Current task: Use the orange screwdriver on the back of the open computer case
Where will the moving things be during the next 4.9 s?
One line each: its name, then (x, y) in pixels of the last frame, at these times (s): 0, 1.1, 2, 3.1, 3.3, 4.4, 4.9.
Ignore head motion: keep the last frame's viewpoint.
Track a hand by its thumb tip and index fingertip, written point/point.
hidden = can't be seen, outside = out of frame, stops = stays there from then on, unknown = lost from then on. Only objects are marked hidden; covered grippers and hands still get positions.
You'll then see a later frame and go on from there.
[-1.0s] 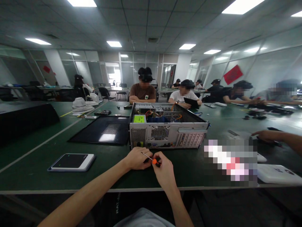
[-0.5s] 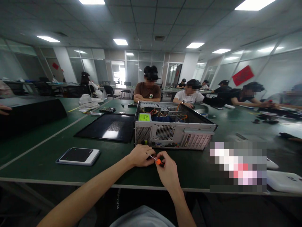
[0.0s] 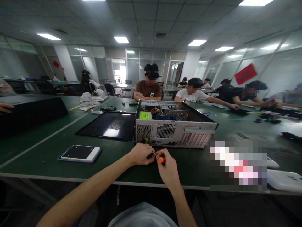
orange and black screwdriver: (160, 160) (159, 153) (158, 153) (154, 155) (150, 158) (133, 162) (132, 161)
left hand: (154, 156)/(152, 156) (147, 138)/(148, 135) (144, 138)/(148, 135) (135, 143)/(139, 141) (135, 144)/(139, 141) (135, 142)/(134, 143) (135, 142)/(134, 143)
right hand: (157, 157)/(158, 158) (162, 151)/(158, 156) (161, 150)/(159, 155) (159, 159)/(160, 152) (153, 161)/(156, 157) (132, 175)/(125, 168) (128, 178)/(126, 160)

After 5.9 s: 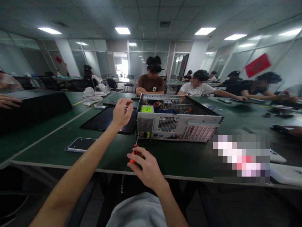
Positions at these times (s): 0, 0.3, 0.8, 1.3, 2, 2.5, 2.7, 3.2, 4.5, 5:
left hand: (130, 105)/(133, 104) (151, 102)/(148, 102) (157, 111)/(153, 107) (157, 111)/(154, 107) (158, 111)/(154, 106) (158, 111)/(154, 107) (158, 111)/(154, 107) (158, 111)/(154, 107) (157, 111)/(152, 107) (157, 111)/(151, 107)

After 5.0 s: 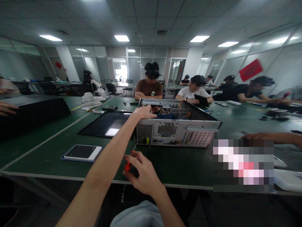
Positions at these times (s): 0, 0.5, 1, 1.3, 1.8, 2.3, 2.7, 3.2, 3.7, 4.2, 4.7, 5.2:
orange and black screwdriver: (131, 158) (133, 159) (134, 157) (136, 156) (135, 160) (135, 159) (142, 151) (139, 142) (135, 141) (140, 141) (136, 141) (136, 141)
left hand: (157, 116)/(150, 112) (156, 116)/(150, 112) (156, 116)/(151, 112) (156, 116)/(150, 112) (156, 116)/(150, 112) (156, 116)/(151, 112) (156, 116)/(150, 112) (156, 116)/(150, 112) (141, 100)/(143, 105) (137, 122)/(141, 117) (143, 123)/(144, 118) (140, 123)/(144, 118)
right hand: (124, 172)/(123, 159) (124, 172)/(127, 163) (126, 168)/(128, 158) (126, 166)/(133, 159) (126, 173)/(131, 163) (123, 173)/(129, 163) (133, 158)/(134, 154) (129, 145)/(131, 142) (127, 150)/(132, 136) (134, 156)/(136, 140) (128, 154)/(133, 140) (129, 154)/(132, 140)

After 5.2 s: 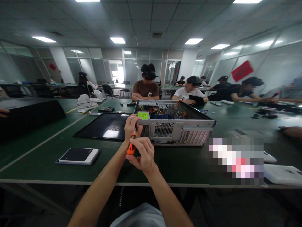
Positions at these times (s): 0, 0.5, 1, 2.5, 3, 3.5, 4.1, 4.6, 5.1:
right hand: (126, 155)/(129, 141) (132, 156)/(135, 143) (134, 150)/(138, 138) (136, 152)/(131, 145) (125, 153)/(129, 147) (133, 152)/(127, 144) (128, 150)/(133, 141) (131, 150)/(136, 138) (136, 150)/(131, 140)

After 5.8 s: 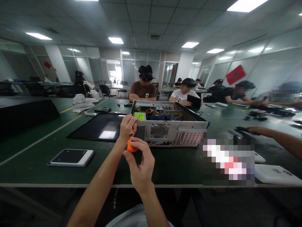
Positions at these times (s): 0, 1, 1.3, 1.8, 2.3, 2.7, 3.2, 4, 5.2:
orange and black screwdriver: (132, 142) (171, 137) (174, 137) (174, 137) (184, 134) (181, 144) (185, 144) (183, 145) (173, 151)
left hand: (134, 121)/(139, 121) (132, 115)/(137, 114) (132, 115)/(137, 113) (131, 113)/(137, 117) (162, 153)/(160, 153) (165, 155)/(164, 155) (164, 152)/(165, 155) (160, 156)/(160, 156) (158, 158)/(162, 154)
right hand: (126, 152)/(129, 144) (182, 143)/(185, 141) (184, 142)/(187, 139) (185, 142)/(187, 139) (196, 145)/(200, 145) (171, 142)/(183, 138) (172, 140)/(178, 140) (170, 141)/(174, 141) (168, 152)/(167, 157)

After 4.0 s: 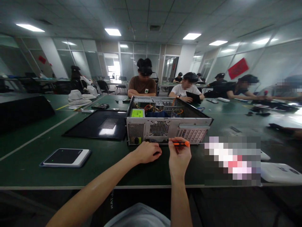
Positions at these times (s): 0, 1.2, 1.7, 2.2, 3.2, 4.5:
orange and black screwdriver: (184, 144) (173, 150) (170, 151) (167, 152) (168, 151) (165, 150)
left hand: (159, 154)/(160, 154) (157, 156)/(161, 153) (160, 154)/(161, 153) (161, 154)/(162, 153) (159, 154)/(161, 152) (150, 147)/(150, 145)
right hand: (170, 140)/(175, 139) (168, 151)/(167, 155) (166, 152)/(165, 156) (163, 154)/(164, 159) (165, 153)/(165, 159) (165, 155)/(166, 151)

